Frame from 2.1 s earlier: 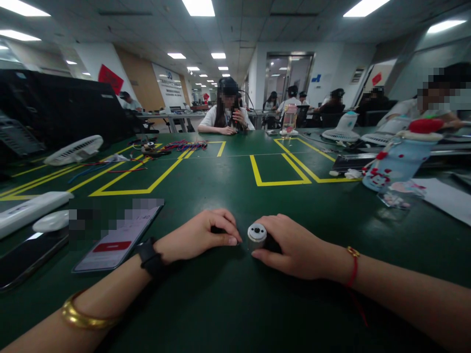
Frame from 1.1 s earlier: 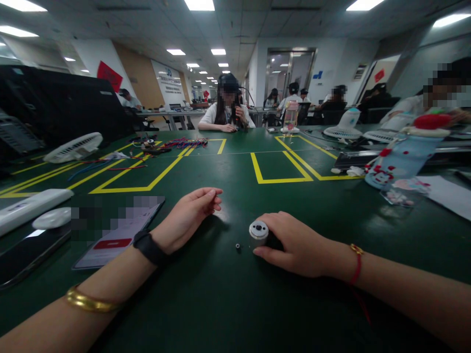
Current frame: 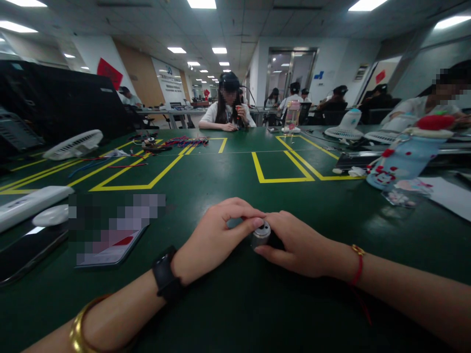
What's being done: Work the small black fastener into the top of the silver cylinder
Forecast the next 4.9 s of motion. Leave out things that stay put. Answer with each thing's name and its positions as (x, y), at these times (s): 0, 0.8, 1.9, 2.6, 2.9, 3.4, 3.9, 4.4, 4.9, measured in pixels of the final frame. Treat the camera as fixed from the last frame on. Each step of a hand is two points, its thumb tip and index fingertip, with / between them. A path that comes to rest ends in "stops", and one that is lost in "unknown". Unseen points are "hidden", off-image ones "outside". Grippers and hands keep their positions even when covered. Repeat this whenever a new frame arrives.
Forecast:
left hand: (262, 220)/(271, 220) (261, 222)/(267, 226) (246, 211)/(249, 210) (264, 221)/(266, 224) (258, 212)/(259, 217) (245, 224)/(247, 227) (246, 239)/(254, 242) (235, 213)/(241, 213) (237, 237)/(240, 239)

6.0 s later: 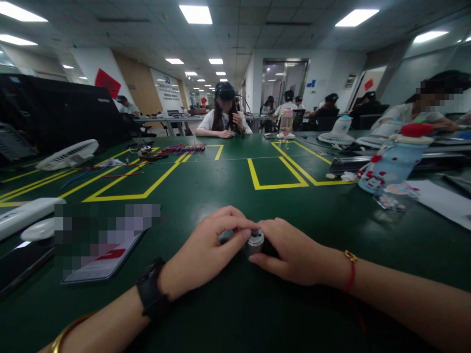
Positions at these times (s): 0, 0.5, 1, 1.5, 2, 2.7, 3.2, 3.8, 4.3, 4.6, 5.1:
small black fastener: (255, 233) (254, 233) (254, 234) (254, 233) hidden hidden (239, 252) (239, 252) hidden hidden hidden
left hand: (248, 231)/(261, 232) (237, 232)/(259, 234) (232, 231)/(254, 232) (248, 229)/(257, 233) (246, 222)/(250, 223) (241, 250)/(247, 252) (240, 245)/(246, 246) (230, 220)/(236, 214) (242, 255)/(244, 251) (243, 225)/(251, 221) (252, 231)/(263, 227)

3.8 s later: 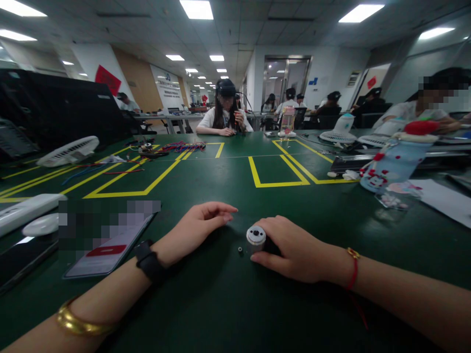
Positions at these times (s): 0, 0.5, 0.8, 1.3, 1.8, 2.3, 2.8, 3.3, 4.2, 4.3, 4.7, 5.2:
small black fastener: (240, 249) hidden hidden hidden (255, 231) stops
left hand: (231, 217)/(237, 211) (243, 252)/(245, 248) (244, 222)/(252, 217) (254, 228)/(265, 224) (250, 226)/(262, 222) (231, 211)/(238, 211) (246, 222)/(254, 215) (255, 226)/(261, 227) (241, 252)/(247, 252) (241, 252)/(248, 251) (223, 222)/(234, 223) (239, 242)/(238, 232)

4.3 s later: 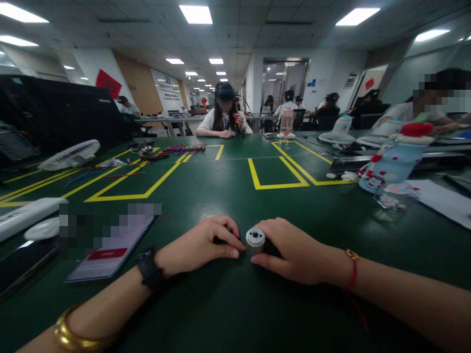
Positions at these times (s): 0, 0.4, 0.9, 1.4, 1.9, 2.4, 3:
left hand: (241, 254)/(248, 253) (223, 225)/(234, 226) (239, 244)/(238, 234) (240, 249)/(243, 247) (247, 229)/(263, 227) (247, 232)/(263, 229) (235, 228)/(245, 230)

